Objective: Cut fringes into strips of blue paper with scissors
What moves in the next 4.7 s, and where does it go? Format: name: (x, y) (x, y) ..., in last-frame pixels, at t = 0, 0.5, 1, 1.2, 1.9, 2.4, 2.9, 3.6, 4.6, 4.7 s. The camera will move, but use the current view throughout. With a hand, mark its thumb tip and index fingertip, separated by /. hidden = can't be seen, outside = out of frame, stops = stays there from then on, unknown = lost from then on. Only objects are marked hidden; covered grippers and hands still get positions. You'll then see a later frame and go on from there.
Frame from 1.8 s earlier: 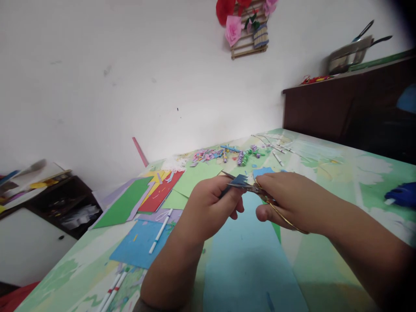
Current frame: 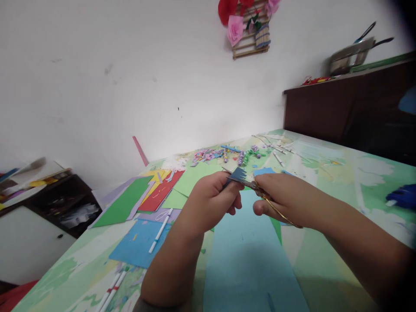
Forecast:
left hand: (240, 184)/(239, 198) (238, 186)/(240, 195) (237, 187)/(240, 195) (238, 185)/(240, 194) (236, 188)/(239, 195) (236, 188)/(238, 197) (237, 185)/(238, 201) (234, 193)/(239, 201) (237, 185)/(238, 202) (238, 184)/(238, 202)

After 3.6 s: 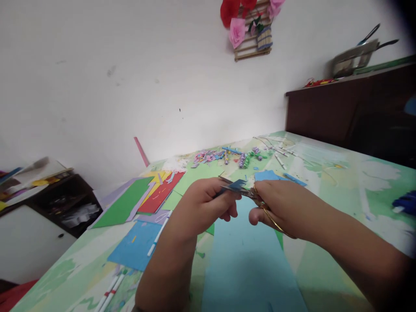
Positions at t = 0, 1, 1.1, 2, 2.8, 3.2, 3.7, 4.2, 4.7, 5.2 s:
left hand: (235, 197)/(240, 206) (238, 190)/(239, 207) (239, 188)/(239, 206) (238, 197)/(239, 204) (235, 192)/(240, 209) (237, 189)/(241, 206) (237, 190)/(241, 207) (240, 190)/(242, 201) (240, 197)/(241, 210) (241, 193)/(246, 209)
right hand: (242, 214)/(261, 207) (244, 211)/(261, 206) (244, 211)/(261, 207) (243, 214)/(260, 207) (246, 211)/(261, 206) (249, 210)/(266, 206) (250, 212)/(266, 211) (246, 212)/(265, 208) (246, 217)/(263, 205) (249, 215)/(265, 204)

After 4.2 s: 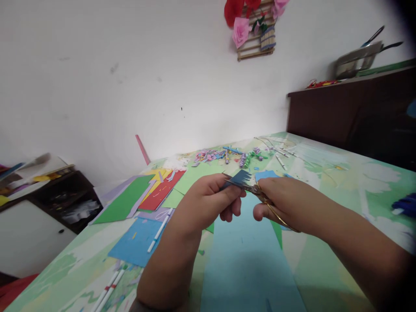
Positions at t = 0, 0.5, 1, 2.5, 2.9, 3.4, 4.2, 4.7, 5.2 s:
left hand: (241, 187)/(242, 199) (240, 194)/(241, 208) (241, 191)/(246, 206) (238, 184)/(238, 202) (239, 186)/(240, 205) (240, 189)/(240, 205) (237, 187)/(239, 208) (239, 189)/(243, 207) (239, 191)/(238, 209)

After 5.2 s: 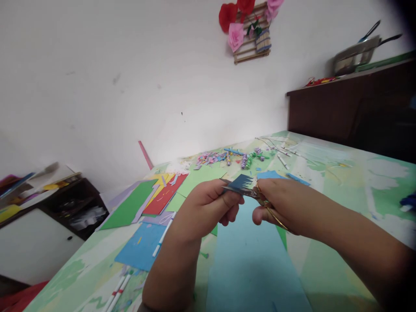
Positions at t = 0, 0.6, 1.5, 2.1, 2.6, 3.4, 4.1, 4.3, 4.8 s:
right hand: (244, 216)/(262, 208) (247, 207)/(263, 201) (241, 212)/(256, 205) (240, 210)/(252, 206) (243, 208)/(256, 207) (239, 210)/(256, 205) (244, 212)/(259, 206) stops

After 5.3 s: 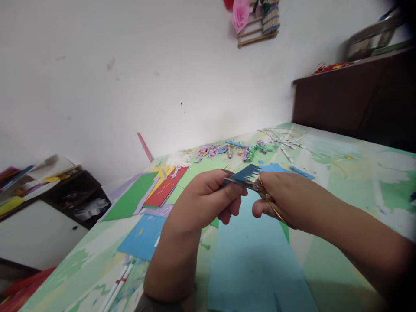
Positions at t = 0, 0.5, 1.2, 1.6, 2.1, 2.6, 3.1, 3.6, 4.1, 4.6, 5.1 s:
left hand: (241, 183)/(241, 199) (241, 184)/(242, 205) (240, 182)/(240, 204) (243, 183)/(242, 203) (237, 180)/(236, 204) (241, 184)/(240, 205) (238, 186)/(235, 210) (241, 181)/(239, 203) (243, 180)/(242, 201) (243, 186)/(242, 204) (241, 184)/(243, 198)

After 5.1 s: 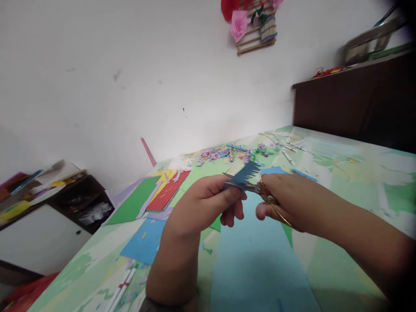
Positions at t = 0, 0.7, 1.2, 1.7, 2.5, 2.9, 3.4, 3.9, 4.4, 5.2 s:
blue paper strip: (244, 174) (251, 178) (247, 184) (244, 175) (245, 172) (246, 178) (246, 170) (243, 169) (245, 171) (255, 181)
left hand: (241, 188)/(244, 200) (242, 189)/(244, 209) (244, 193)/(243, 209) (239, 189)/(240, 208) (240, 186)/(242, 205) (242, 191)/(241, 206) (238, 184)/(243, 203) (239, 184)/(240, 203) (241, 181)/(237, 201) (245, 190)/(246, 208)
right hand: (249, 208)/(267, 203) (254, 214)/(270, 211) (246, 217)/(261, 206) (247, 216)/(263, 202) (245, 211)/(257, 201) (245, 211)/(260, 203) (249, 208)/(261, 204) (248, 208)/(262, 207) (245, 207)/(263, 203) (252, 215)/(265, 206)

